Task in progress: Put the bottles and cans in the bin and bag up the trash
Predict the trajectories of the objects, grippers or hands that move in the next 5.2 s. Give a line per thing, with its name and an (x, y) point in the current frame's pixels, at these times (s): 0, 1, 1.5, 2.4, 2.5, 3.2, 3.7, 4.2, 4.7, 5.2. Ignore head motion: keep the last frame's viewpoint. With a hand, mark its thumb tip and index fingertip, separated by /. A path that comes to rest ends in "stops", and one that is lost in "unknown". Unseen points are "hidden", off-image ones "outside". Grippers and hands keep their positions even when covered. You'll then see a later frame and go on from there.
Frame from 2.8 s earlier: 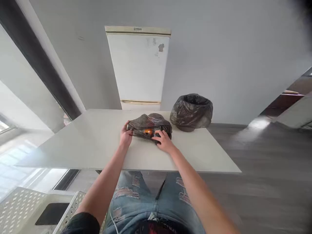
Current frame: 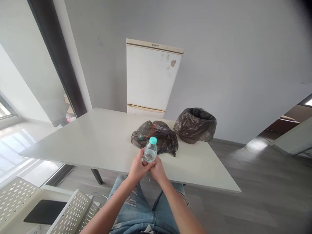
clear plastic bottle with teal cap: (150, 151) (111, 116) stops
left hand: (154, 163)/(150, 151) (117, 123)/(111, 121) (118, 121)/(112, 117) (118, 125)/(108, 122) (118, 127)/(107, 123) (140, 133)/(140, 134) (140, 131)/(139, 134) (136, 128)/(138, 131) (138, 129)/(139, 130) (141, 132)/(139, 131)
right hand: (144, 162)/(146, 154) (134, 165)/(134, 156) (134, 165)/(135, 156) (135, 165)/(135, 155) (135, 164)/(135, 155) (156, 146)/(153, 146) (152, 141)/(157, 133) (156, 138)/(156, 134) (165, 134)/(162, 132) (167, 134)/(165, 134)

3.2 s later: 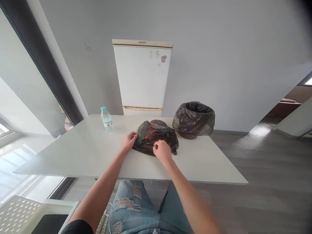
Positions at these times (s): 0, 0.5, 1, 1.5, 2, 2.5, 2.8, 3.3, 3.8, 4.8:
orange soda can: hidden (154, 137) (154, 137) (157, 136) (157, 136) (147, 144) (144, 145) (125, 134) (130, 132) (127, 130)
left hand: (138, 135)/(137, 137) (137, 133)/(136, 137) (132, 131)/(135, 133) (134, 132)/(136, 133) (138, 135)/(136, 133) (130, 134)/(139, 136) (134, 143)/(146, 140) (118, 136)/(130, 130) (124, 134)/(132, 131) (130, 136)/(122, 131)
right hand: (155, 147)/(152, 148) (151, 142)/(155, 133) (154, 138)/(154, 134) (163, 133)/(160, 132) (165, 133)/(163, 133) (156, 138)/(155, 139) (154, 140)/(153, 140) (154, 140)/(153, 141) (163, 137)/(161, 139) (160, 139)/(159, 141)

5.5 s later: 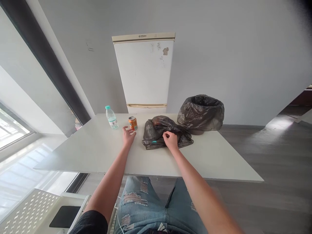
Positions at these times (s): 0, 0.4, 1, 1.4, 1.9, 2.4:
black plastic bag: (165, 131) (165, 132) (164, 129) (158, 128) (159, 128) (161, 132)
clear plastic bottle with teal cap: (154, 142) (154, 142) (152, 138) (157, 139) (133, 148) (99, 130)
left hand: (136, 133)/(129, 128) (140, 130)/(139, 131) (145, 135)/(142, 135) (141, 133)/(142, 129) (143, 162)/(140, 148) (111, 136)/(101, 134)
right hand: (164, 135)/(162, 137) (156, 139)/(153, 133) (155, 143)/(154, 142) (179, 132)/(181, 130) (148, 142)/(151, 140) (164, 139)/(161, 139)

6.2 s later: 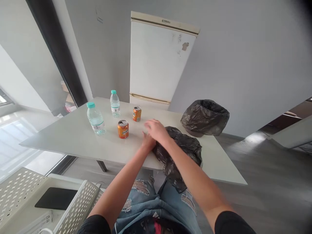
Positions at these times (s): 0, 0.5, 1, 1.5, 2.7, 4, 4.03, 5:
black plastic bag: (179, 155) (166, 145) (171, 141) (169, 138) (168, 150) (173, 141) stops
left hand: (154, 137)/(158, 134) (143, 143)/(142, 135) (153, 139)/(153, 131) (153, 140)/(153, 133) (145, 167)/(150, 158) (171, 143)/(171, 135) (171, 143)/(171, 135) (161, 134)/(161, 132)
right hand: (145, 124)/(144, 124) (187, 143)/(184, 136) (193, 140)/(189, 135) (176, 142)/(174, 136) (179, 171)/(172, 168) (174, 144)/(174, 138) (175, 144)/(174, 138) (178, 148)/(181, 143)

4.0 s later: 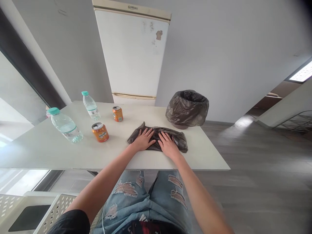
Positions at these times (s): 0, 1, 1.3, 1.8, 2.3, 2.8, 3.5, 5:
black plastic bag: (158, 138) (158, 138) (156, 144) (153, 153) (149, 136) (151, 138) (149, 136) (150, 139)
left hand: (155, 141)/(156, 132) (142, 133)/(144, 131) (153, 181)/(154, 157) (147, 169)/(153, 170) (140, 138)/(142, 137) (142, 132)/(142, 130) (141, 148)/(145, 142) (150, 141)/(152, 132)
right hand: (160, 141)/(159, 135) (163, 145)/(167, 138) (172, 162)/(169, 151) (173, 178)/(163, 161) (157, 137)/(154, 139) (158, 133)/(156, 133) (152, 151)/(150, 141) (154, 141)/(154, 134)

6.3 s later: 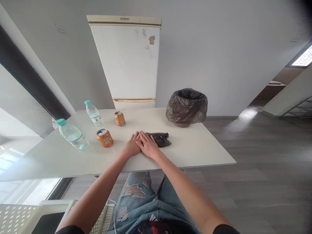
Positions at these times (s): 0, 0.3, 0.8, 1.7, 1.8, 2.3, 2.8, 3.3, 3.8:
black plastic bag: (156, 139) (150, 139) (150, 139) (152, 153) (153, 154) (154, 141) (153, 143) (155, 142) (198, 139)
left hand: (143, 143)/(144, 134) (146, 141)/(144, 133) (141, 136)/(142, 131) (138, 138)/(144, 138) (143, 142)/(150, 143) (149, 148)/(150, 137) (148, 143)/(150, 140) (142, 137)/(144, 137) (144, 137)/(145, 140)
right hand: (138, 141)/(140, 133) (153, 140)/(155, 133) (159, 140)/(158, 136) (157, 171)/(148, 158) (159, 165)/(150, 162) (161, 138)/(159, 139) (160, 143)/(160, 134) (148, 148)/(152, 139) (194, 140)/(198, 137)

